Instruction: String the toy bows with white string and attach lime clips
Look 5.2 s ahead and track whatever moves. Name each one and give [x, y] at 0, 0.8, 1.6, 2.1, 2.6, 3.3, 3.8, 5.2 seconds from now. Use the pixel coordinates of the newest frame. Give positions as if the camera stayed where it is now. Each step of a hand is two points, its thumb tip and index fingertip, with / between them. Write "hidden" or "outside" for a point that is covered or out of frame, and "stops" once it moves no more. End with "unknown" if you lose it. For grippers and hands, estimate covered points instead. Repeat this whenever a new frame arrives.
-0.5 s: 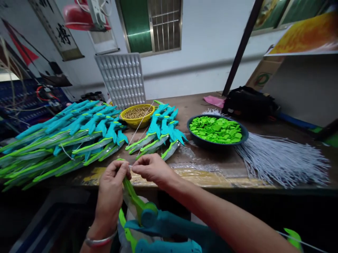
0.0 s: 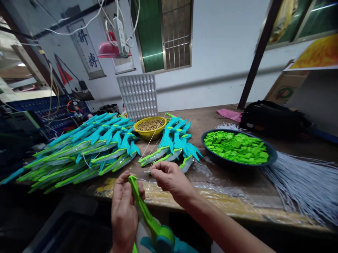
teal and lime toy bow: [158, 235] [157, 233] [145, 229] [146, 229] [147, 229] [142, 230] [141, 226] [142, 235]
white string: [148, 171] [128, 189] [141, 160] [150, 142] hidden hidden hidden hidden
left hand: [132, 181]/[130, 173] [122, 192]/[123, 187] [129, 188]/[130, 185] unknown
right hand: [150, 172]/[151, 175] [134, 186]/[130, 192] [136, 192]/[132, 196] [148, 157]/[144, 164] [147, 185]/[147, 188] [142, 186]/[143, 190] [146, 185]/[146, 195] [145, 192]/[143, 192]

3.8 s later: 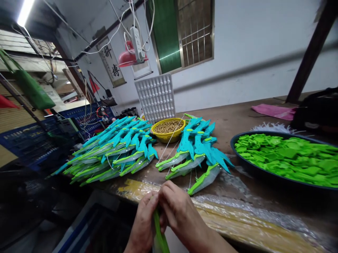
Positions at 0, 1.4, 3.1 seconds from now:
teal and lime toy bow: [160, 237] [161, 246] outside
right hand: [163, 195]/[163, 207] [162, 202]/[160, 201] [249, 156]/[254, 154]

